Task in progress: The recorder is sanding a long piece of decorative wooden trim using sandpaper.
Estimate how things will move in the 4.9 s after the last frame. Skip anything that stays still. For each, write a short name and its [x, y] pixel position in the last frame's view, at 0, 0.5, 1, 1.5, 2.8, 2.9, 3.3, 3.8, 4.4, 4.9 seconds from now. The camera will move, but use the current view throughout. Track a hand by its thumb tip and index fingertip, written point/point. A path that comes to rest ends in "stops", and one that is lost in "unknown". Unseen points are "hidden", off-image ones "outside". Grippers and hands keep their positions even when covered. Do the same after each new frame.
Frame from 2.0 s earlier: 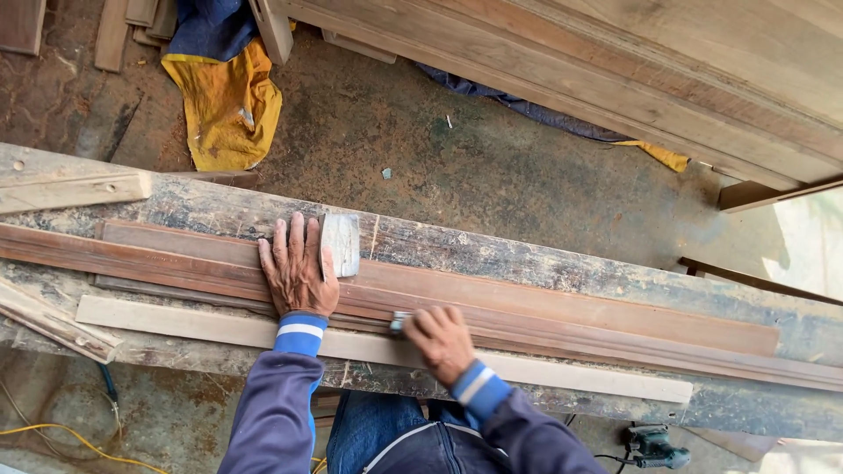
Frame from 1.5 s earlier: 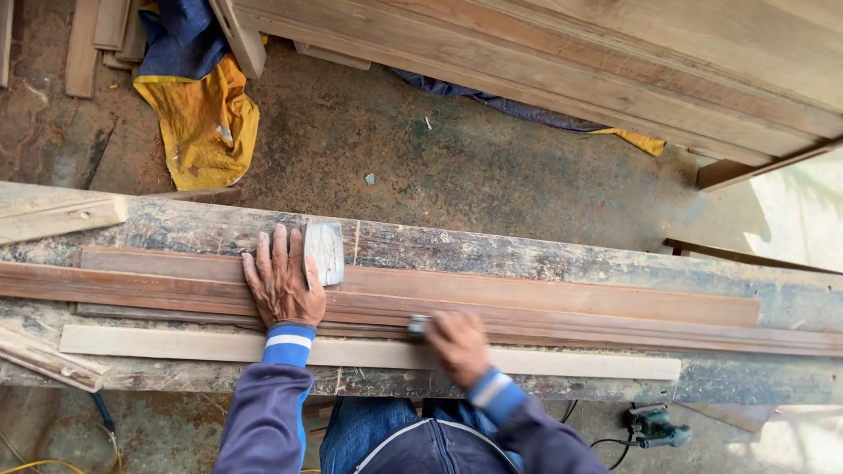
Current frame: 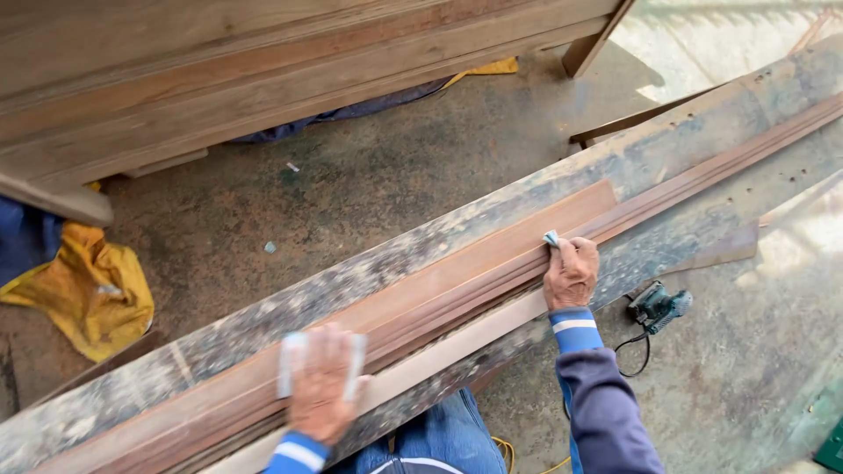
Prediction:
small folded blue-grey sandpaper: [552, 240] [639, 214] [663, 198] [702, 200] [663, 288] [655, 286] [626, 268] [599, 232] [646, 220] [554, 272]
flat white sandpaper sheet: [320, 365] [440, 283] [429, 287] [421, 294] [428, 287] [428, 287] [432, 287] [429, 288] [434, 288] [440, 285]
left hand: [372, 382]/[353, 335] [473, 308]/[478, 267] [455, 313]/[457, 276] [446, 318]/[447, 282] [455, 316]/[459, 277] [455, 316]/[459, 276] [459, 314]/[463, 275] [457, 317]/[460, 278] [461, 316]/[466, 276] [467, 313]/[473, 272]
right hand: [552, 249]/[552, 243] [634, 223]/[633, 218] [659, 203]/[655, 209] [698, 205]/[693, 206] [668, 265]/[668, 276] [662, 262]/[660, 274] [642, 253]/[632, 251] [611, 234]/[608, 249] [654, 227]/[643, 221] [579, 265]/[571, 264]

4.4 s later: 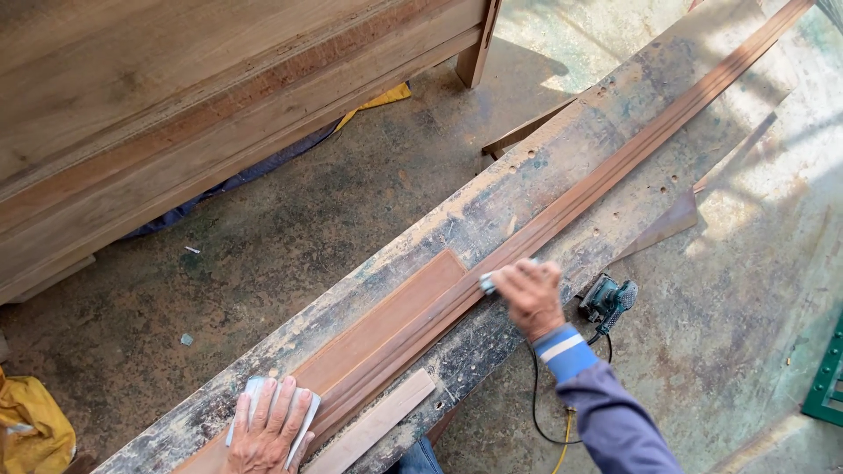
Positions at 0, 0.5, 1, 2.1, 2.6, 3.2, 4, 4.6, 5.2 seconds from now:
small folded blue-grey sandpaper: [490, 282] [407, 358] [363, 398] [382, 378] [298, 455] [345, 405] [294, 408] [394, 343] [429, 304]
flat white sandpaper sheet: [273, 412] [275, 410] [274, 414] [210, 439] [204, 438] [169, 451] outside [216, 412] [306, 372]
left hand: [311, 434]/[304, 391] [313, 432]/[307, 388] [312, 433]/[307, 391] [253, 440]/[236, 403] [250, 439]/[229, 405] [219, 457]/[196, 424] outside/[127, 458] [255, 425]/[232, 394] [347, 398]/[338, 354]
right hand: [501, 288]/[486, 284] [436, 342]/[423, 346] [394, 388]/[378, 384] [412, 358]/[395, 357] [329, 430]/[313, 431] [363, 397]/[348, 396] [311, 414]/[305, 401] [410, 361]/[405, 338] [463, 322]/[453, 293]

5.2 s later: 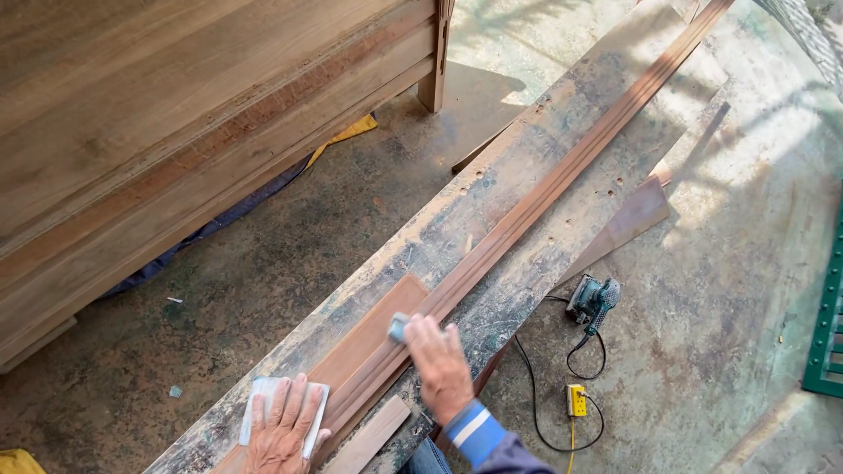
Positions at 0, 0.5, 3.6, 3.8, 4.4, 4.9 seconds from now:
small folded blue-grey sandpaper: [399, 328] [432, 288] [470, 276] [475, 269] [490, 250] [492, 242]
right hand: [435, 341]/[420, 314] [463, 311]/[450, 277] [462, 290]/[464, 295] [473, 283]/[472, 294] [490, 264]/[487, 272] [494, 255]/[495, 261]

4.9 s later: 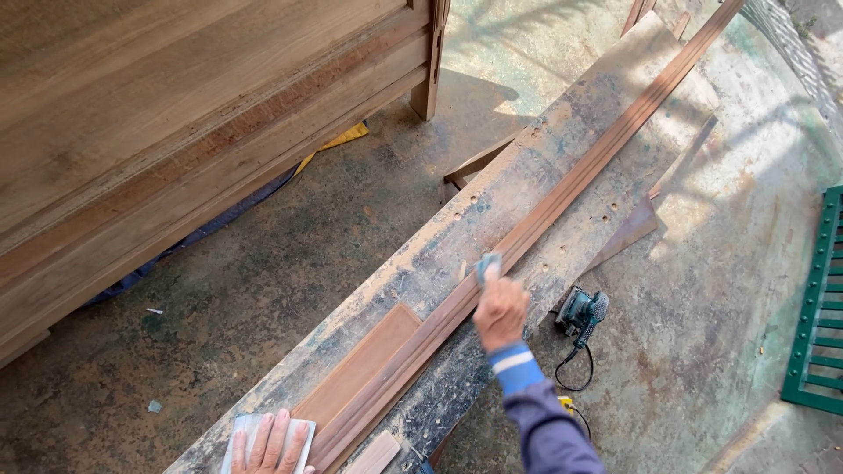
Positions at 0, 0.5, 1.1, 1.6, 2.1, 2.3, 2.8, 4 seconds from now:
small folded blue-grey sandpaper: [487, 267] [456, 304] [517, 255] [465, 311] [414, 373] [497, 277] [513, 254] [443, 301]
right hand: [490, 282]/[490, 287] [463, 312]/[466, 326] [515, 265]/[514, 277] [478, 309]/[475, 315] [425, 388]/[422, 370] [503, 283]/[499, 280] [508, 269]/[513, 277] [453, 304]/[453, 313]

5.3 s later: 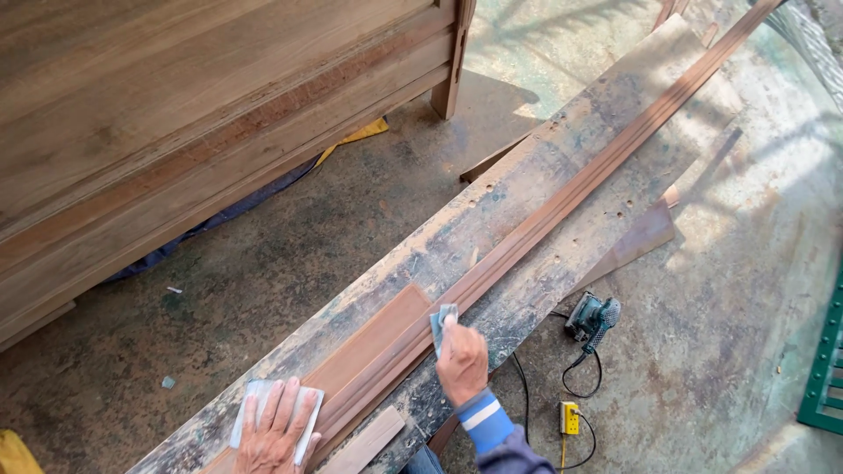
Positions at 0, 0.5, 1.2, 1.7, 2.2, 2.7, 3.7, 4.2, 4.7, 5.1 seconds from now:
small folded blue-grey sandpaper: [443, 324] [438, 332] [447, 324] [474, 284] [497, 252] [497, 252] [500, 253] [500, 255] [411, 340] [344, 412]
flat white sandpaper sheet: [277, 413] [277, 413] [277, 414] [322, 405] [357, 372] [379, 353] [369, 364] outside [307, 425] outside
left hand: [318, 436]/[310, 392] [319, 436]/[308, 394] [317, 435]/[310, 391] [366, 436]/[370, 388] [405, 411]/[404, 356] [422, 392]/[423, 338] [418, 404]/[412, 347] outside [362, 465]/[346, 408] outside
right hand: [449, 322]/[451, 333] [445, 334]/[447, 332] [451, 332]/[452, 347] [477, 289]/[481, 300] [500, 261]/[501, 250] [499, 265]/[499, 260] [501, 262]/[503, 267] [500, 262]/[504, 265] [415, 350]/[413, 337] [353, 420]/[343, 402]

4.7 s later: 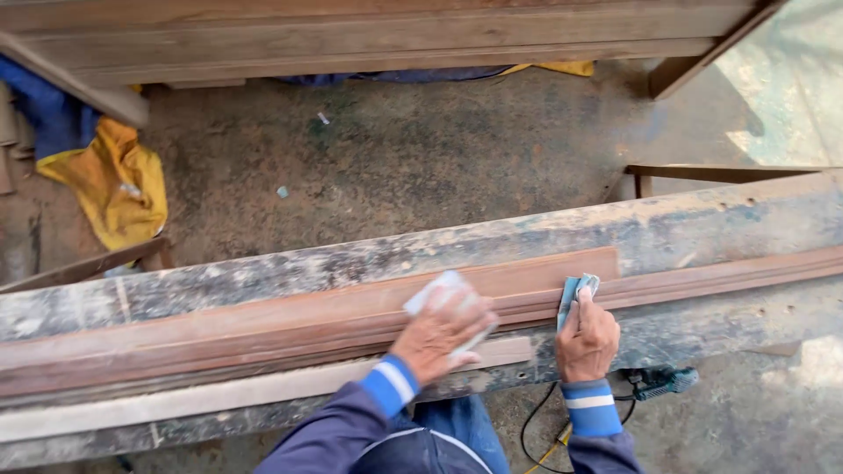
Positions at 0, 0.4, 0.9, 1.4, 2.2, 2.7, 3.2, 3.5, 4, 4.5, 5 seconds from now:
long grooved wooden trim: [520, 307] [520, 307] [520, 307] [520, 307] [520, 307] [520, 307] [636, 282] [633, 302] [640, 297] [648, 285] [657, 272]
small folded blue-grey sandpaper: [576, 294] [480, 315] [469, 313] [547, 298] [599, 287] [655, 285] [653, 352] [661, 373] [659, 377] [690, 392] [623, 277]
flat white sandpaper sheet: [448, 305] [285, 336] [161, 361] [321, 318] [380, 306] [539, 281] [423, 318] [424, 338] [446, 315] [419, 300] [392, 284]
left hand: [477, 366]/[493, 314] [330, 382]/[335, 336] [208, 392]/[200, 349] [355, 371]/[368, 328] [405, 349]/[417, 307] [562, 330]/[586, 293] [429, 337]/[457, 291] [437, 341]/[449, 332] [459, 335]/[445, 319] unknown
right hand: [576, 304]/[579, 292] [484, 326]/[485, 307] [469, 325]/[472, 308] [549, 310]/[552, 295] [605, 307]/[608, 284] [654, 295]/[660, 287] [661, 356]/[668, 343] [669, 375]/[677, 361] [669, 381]/[678, 366] [697, 395]/[703, 381] [610, 289]/[602, 300]

